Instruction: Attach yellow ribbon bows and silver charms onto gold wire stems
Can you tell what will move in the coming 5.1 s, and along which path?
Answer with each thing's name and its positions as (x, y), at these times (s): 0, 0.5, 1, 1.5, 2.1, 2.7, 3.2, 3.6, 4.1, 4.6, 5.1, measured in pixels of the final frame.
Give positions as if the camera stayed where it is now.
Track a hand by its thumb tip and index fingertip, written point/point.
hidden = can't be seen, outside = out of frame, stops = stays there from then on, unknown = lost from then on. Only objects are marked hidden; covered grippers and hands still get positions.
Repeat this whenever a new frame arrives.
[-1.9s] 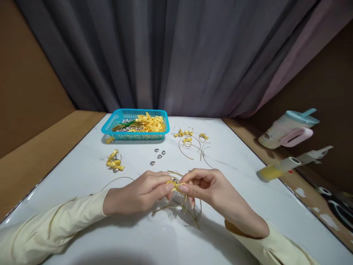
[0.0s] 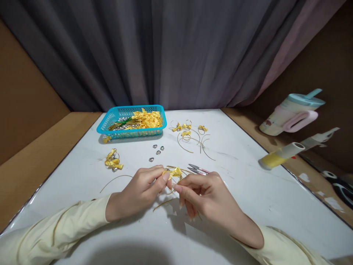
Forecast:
left hand: (167, 173)/(167, 191) (167, 173)/(167, 191) (167, 173)/(168, 190) (166, 173)/(167, 191) (166, 172)/(161, 188) (167, 171)/(163, 188) (166, 173)/(163, 191) (166, 172)/(163, 190) (167, 170)/(161, 189) stops
right hand: (173, 185)/(178, 205) (172, 186)/(178, 205) (173, 187)/(179, 205) (174, 186)/(179, 206) (171, 181)/(176, 201) (175, 185)/(171, 196) (176, 187)/(171, 194) (175, 186)/(170, 195) (177, 188)/(172, 197) (178, 187)/(171, 193) (178, 186)/(170, 190)

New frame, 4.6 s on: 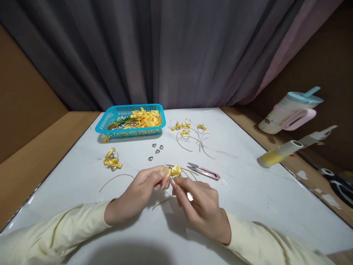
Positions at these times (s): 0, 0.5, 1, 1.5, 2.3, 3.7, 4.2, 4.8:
yellow ribbon bow on gold wire ring: (175, 172) (174, 171) (176, 171) (177, 172) (173, 171) (175, 180) (175, 183) (177, 190)
left hand: (165, 168)/(157, 187) (164, 170)/(159, 189) (166, 170)/(159, 188) (170, 171)/(160, 188) (167, 171)/(159, 191) (172, 181)/(163, 193) (171, 182)/(159, 192) (173, 192)/(161, 200)
right hand: (177, 186)/(171, 191) (177, 185)/(169, 189) (178, 185)/(173, 190) (179, 184)/(174, 189) (175, 183)/(169, 189) (179, 168)/(177, 155) (194, 152)/(213, 156) (230, 108)/(258, 114)

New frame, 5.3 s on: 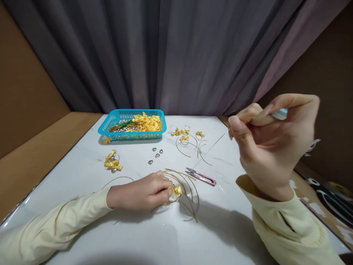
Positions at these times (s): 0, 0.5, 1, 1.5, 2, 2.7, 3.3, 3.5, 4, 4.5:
yellow ribbon bow on gold wire ring: (176, 191) (177, 193) (176, 194) (174, 192) (174, 203) (176, 191) (174, 194) (173, 188) (169, 188) (165, 180)
left hand: (174, 190)/(161, 197) (173, 185)/(156, 196) (172, 184)/(154, 193) (169, 182)/(151, 184) (172, 192)/(153, 201) (170, 185)/(157, 198) (171, 185)/(154, 203) (165, 180)/(149, 197) (164, 179)/(147, 194) (161, 179)/(148, 201)
right hand: (230, 115)/(267, 123) (188, 138)/(194, 130) (181, 140)/(186, 134) (184, 140)/(181, 141) (179, 193)/(185, 203) (187, 179)/(188, 189) (190, 171)/(176, 174) (186, 186)/(176, 184) (175, 190)/(180, 196) (173, 189)/(172, 184)

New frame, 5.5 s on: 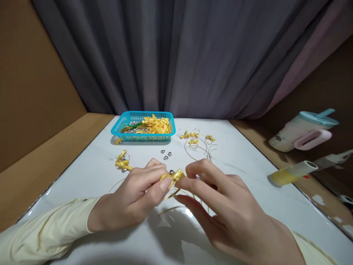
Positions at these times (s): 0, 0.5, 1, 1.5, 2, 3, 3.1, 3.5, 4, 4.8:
yellow ribbon bow on gold wire ring: (176, 177) (179, 184) (179, 186) (180, 189) (178, 189) (182, 202) (181, 201) (181, 199) (180, 199) (178, 191)
left hand: (167, 178)/(154, 198) (168, 180)/(155, 201) (170, 179)/(156, 201) (171, 179)/(157, 202) (173, 178)/(156, 197) (178, 193)/(156, 204) (178, 193)/(156, 204) (179, 191)/(157, 200) (178, 187)/(160, 203) (174, 185)/(153, 200)
right hand: (190, 195)/(178, 189) (200, 200)/(189, 207) (195, 203)/(188, 205) (207, 201)/(191, 213) (210, 203)/(189, 215) (213, 172)/(203, 185) (215, 171)/(206, 185) (218, 172)/(208, 185) (218, 176)/(212, 193) (221, 186)/(227, 211)

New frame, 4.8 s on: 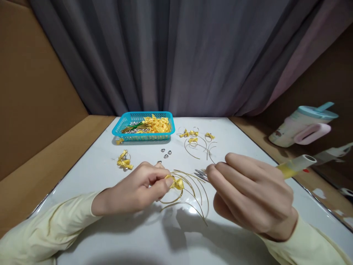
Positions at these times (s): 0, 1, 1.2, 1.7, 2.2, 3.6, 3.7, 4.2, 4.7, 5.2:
yellow ribbon bow on gold wire ring: (176, 185) (178, 192) (176, 182) (172, 177) (175, 185) (174, 178) (174, 177) (175, 173) stops
left hand: (172, 179)/(153, 193) (173, 183)/(155, 203) (169, 173)/(155, 195) (169, 170)/(156, 191) (170, 175)/(155, 195) (167, 174)/(155, 195) (167, 172)/(154, 193) (163, 170)/(151, 192) (161, 175)/(151, 194) (161, 178)/(153, 197)
right hand: (216, 178)/(222, 201) (197, 167)/(206, 177) (201, 164)/(191, 165) (191, 182)/(178, 184) (185, 195)/(187, 196) (181, 185)/(184, 190) (187, 188)/(185, 198) (190, 175)/(189, 183) unknown

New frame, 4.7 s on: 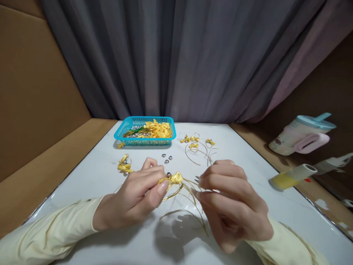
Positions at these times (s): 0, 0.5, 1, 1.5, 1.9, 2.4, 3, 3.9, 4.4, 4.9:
yellow ribbon bow on gold wire ring: (175, 180) (175, 181) (176, 184) (176, 182) (175, 182) (175, 181) (176, 189) stops

